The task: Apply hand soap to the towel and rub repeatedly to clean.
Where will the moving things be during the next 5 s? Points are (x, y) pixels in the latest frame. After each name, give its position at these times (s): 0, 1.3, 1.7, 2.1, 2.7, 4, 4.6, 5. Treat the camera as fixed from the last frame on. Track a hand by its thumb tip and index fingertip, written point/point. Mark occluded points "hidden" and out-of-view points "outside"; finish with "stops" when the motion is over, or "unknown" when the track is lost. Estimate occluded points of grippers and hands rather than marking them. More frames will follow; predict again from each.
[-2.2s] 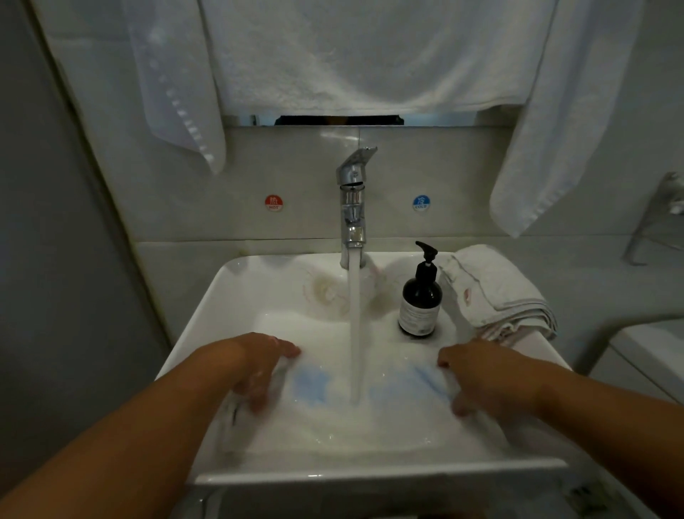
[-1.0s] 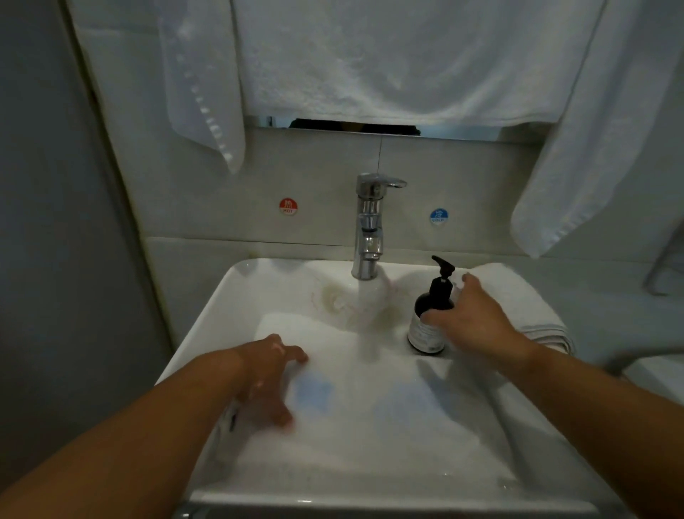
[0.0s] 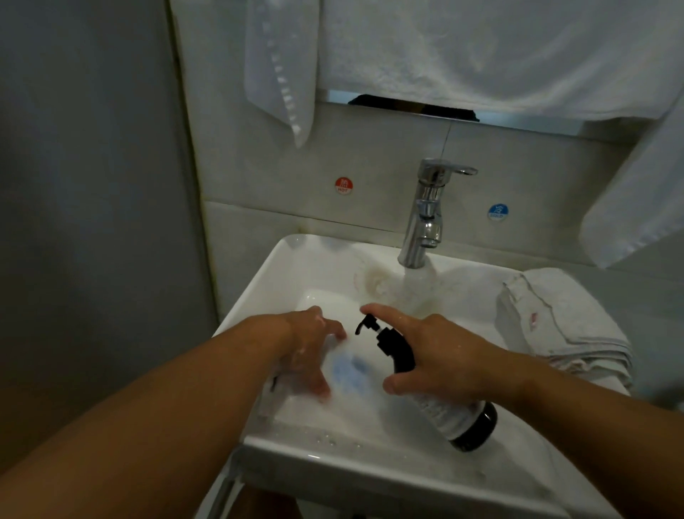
white towel with blue stains: (376, 398) (376, 398) (376, 398) (376, 398) (376, 398) (410, 328) (417, 363) (431, 371)
dark pump bottle of hand soap: (433, 393) (586, 420) (594, 386) (472, 299) (482, 305) stops
left hand: (324, 400)/(343, 332) (324, 398)/(345, 330) (324, 399)/(346, 331) (324, 400)/(348, 330) (315, 381)/(330, 308) (367, 254)/(373, 246) (404, 263)/(404, 277) (435, 272)/(431, 282)
right hand: (379, 384)/(360, 300) (511, 408)/(470, 321) (527, 382)/(502, 274) (439, 293)/(470, 238) (479, 262)/(524, 214) (423, 281)/(411, 286) (431, 270)/(420, 283) (437, 271)/(421, 284)

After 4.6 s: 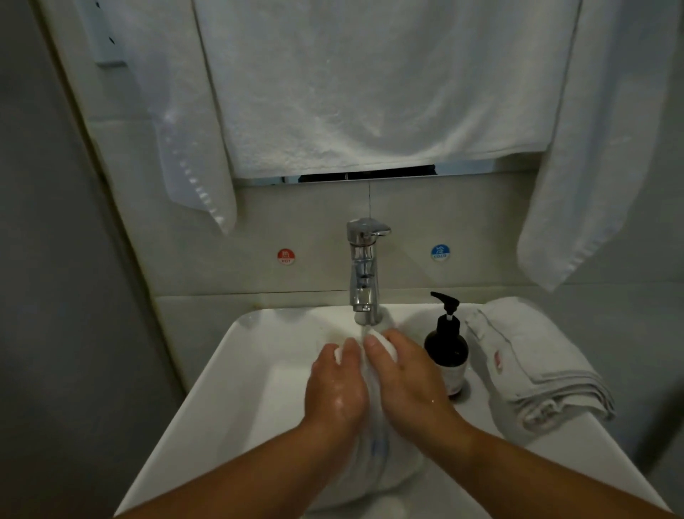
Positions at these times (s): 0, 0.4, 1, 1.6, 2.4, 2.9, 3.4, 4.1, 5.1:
white towel with blue stains: (374, 444) (395, 449) (385, 445) (375, 453) (384, 465) (375, 474) (372, 474) (368, 439) (374, 439)
left hand: (347, 331)/(354, 343) (378, 335)/(378, 345) (367, 345)/(369, 359) (351, 342)/(357, 354) (376, 357)/(374, 370) (362, 351)/(364, 361) (350, 368)/(351, 379) (338, 341)/(335, 349) (343, 339)/(352, 336)
right hand: (373, 334)/(366, 350) (386, 330)/(374, 345) (377, 341)/(368, 352) (369, 336)/(368, 347) (386, 341)/(385, 357) (373, 373)/(373, 391) (368, 362)/(371, 375) (398, 340)/(386, 347) (388, 343)/(391, 336)

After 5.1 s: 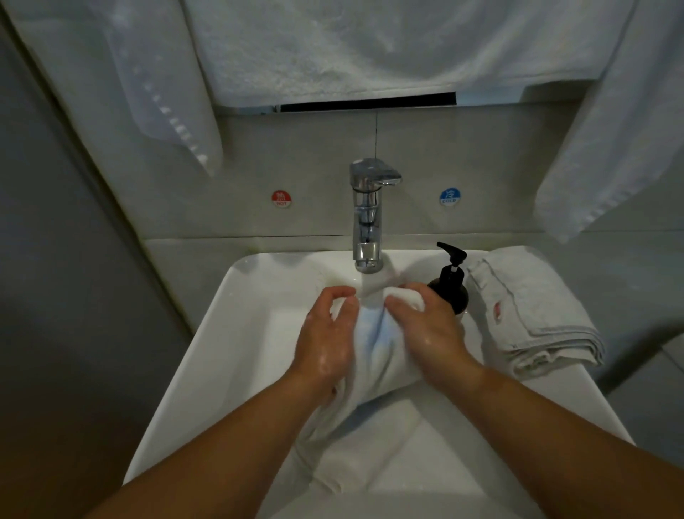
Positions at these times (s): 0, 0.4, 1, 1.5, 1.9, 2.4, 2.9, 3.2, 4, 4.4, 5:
white towel with blue stains: (372, 380) (372, 397) (377, 405) (373, 407) (383, 408) (367, 403) (370, 378) (356, 395) (377, 396) (382, 395) (379, 407)
left hand: (345, 291)/(353, 287) (354, 295)/(359, 297) (369, 291)/(367, 300) (355, 289)/(358, 299) (368, 292)/(368, 305) (356, 289)/(360, 302) (362, 299)/(368, 315) (333, 285)/(345, 301) (360, 300)/(367, 314) (374, 302)/(370, 304) (362, 295)/(360, 301)
right hand: (389, 295)/(393, 287) (375, 305)/(377, 313) (386, 288)/(382, 298) (373, 292)/(370, 301) (382, 280)/(379, 297) (373, 302)/(375, 316) (410, 278)/(402, 290) (359, 305)/(367, 318) (381, 287)/(378, 302) (394, 282)/(393, 296) (386, 289)/(378, 293)

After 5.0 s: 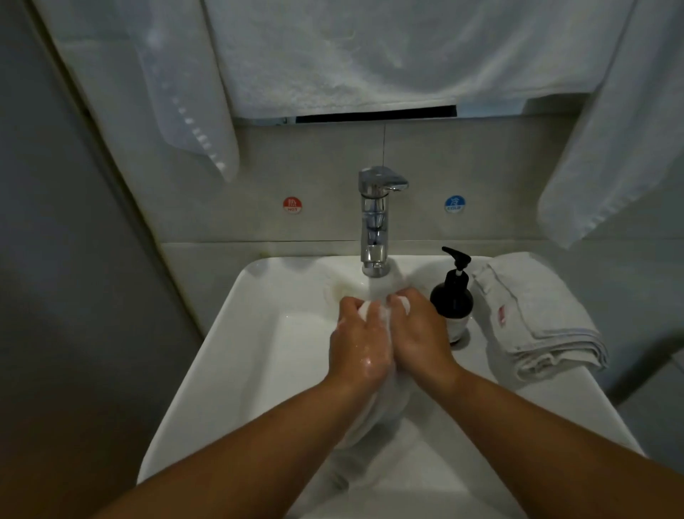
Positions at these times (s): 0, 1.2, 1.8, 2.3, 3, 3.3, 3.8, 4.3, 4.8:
white towel with blue stains: (385, 407) (364, 408) (374, 398) (369, 398) (362, 407) (371, 404) (360, 407) (373, 392) (361, 403)
left hand: (369, 297)/(367, 303) (345, 291)/(355, 297) (366, 288)/(367, 304) (352, 289)/(359, 299) (356, 303)/(362, 318) (355, 294)/(357, 308) (358, 324)/(369, 337) (370, 301)/(375, 323) (359, 298)/(364, 317)
right hand: (392, 292)/(385, 296) (370, 308)/(364, 312) (391, 303)/(388, 317) (369, 299)/(372, 314) (361, 315)/(369, 323) (375, 310)/(378, 320) (357, 311)/(357, 318) (390, 296)/(389, 307) (370, 322)/(372, 328)

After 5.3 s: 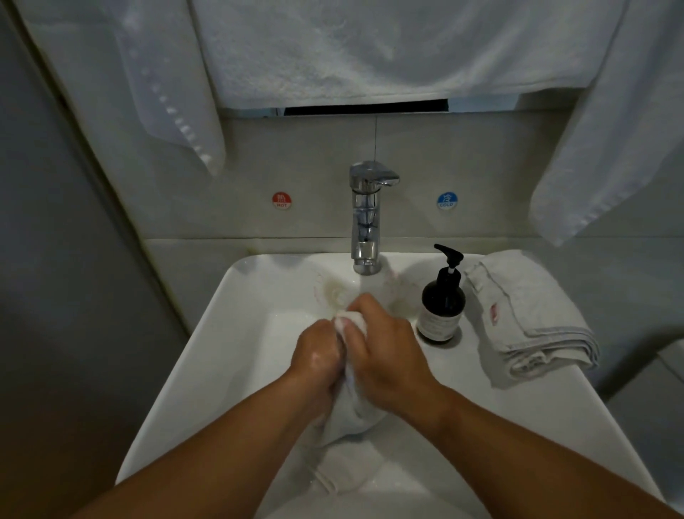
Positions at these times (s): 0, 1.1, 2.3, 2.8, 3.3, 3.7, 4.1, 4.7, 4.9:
white towel with blue stains: (349, 407) (346, 413) (371, 379) (351, 390) (367, 376) (367, 373) (367, 375) (366, 379) (357, 388)
left hand: (348, 319)/(359, 331) (338, 312)/(358, 326) (359, 286)/(370, 302) (336, 293)/(353, 314) (351, 300)/(365, 321) (356, 302)/(367, 316) (352, 297)/(365, 315) (355, 301)/(365, 318) (350, 311)/(361, 321)
right hand: (343, 315)/(347, 318) (337, 324)/(344, 326) (376, 282)/(373, 303) (343, 313)/(346, 321) (375, 287)/(373, 300) (383, 289)/(378, 300) (378, 298)/(382, 309) (374, 283)/(377, 300) (354, 309)/(363, 321)

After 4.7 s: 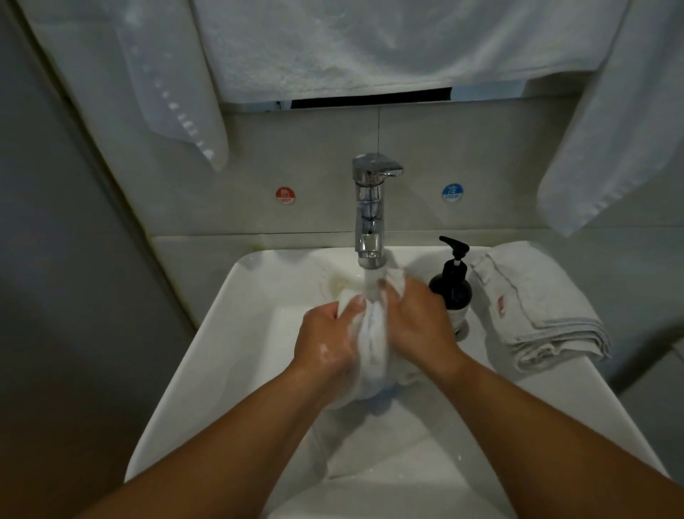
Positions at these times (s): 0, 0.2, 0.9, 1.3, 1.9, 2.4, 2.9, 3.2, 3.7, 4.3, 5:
white towel with blue stains: (372, 372) (363, 382) (366, 377) (363, 383) (372, 374) (367, 373) (373, 366) (375, 364) (367, 386) (375, 362) (370, 368)
left hand: (360, 295)/(370, 312) (355, 304)/(367, 315) (355, 299)/(364, 313) (360, 305)/(369, 320) (358, 301)/(369, 316) (358, 298)/(368, 318) (357, 291)/(371, 309) (356, 287)/(371, 305) (356, 301)/(367, 318) (348, 291)/(358, 310) (345, 300)/(359, 307)
right hand: (379, 276)/(382, 294) (359, 303)/(368, 315) (360, 297)/(369, 307) (354, 308)/(365, 315) (381, 296)/(388, 303) (369, 287)/(377, 295) (393, 276)/(399, 286) (397, 271)/(402, 280) (355, 313)/(363, 316) (393, 278)/(399, 299) (383, 305)/(379, 309)

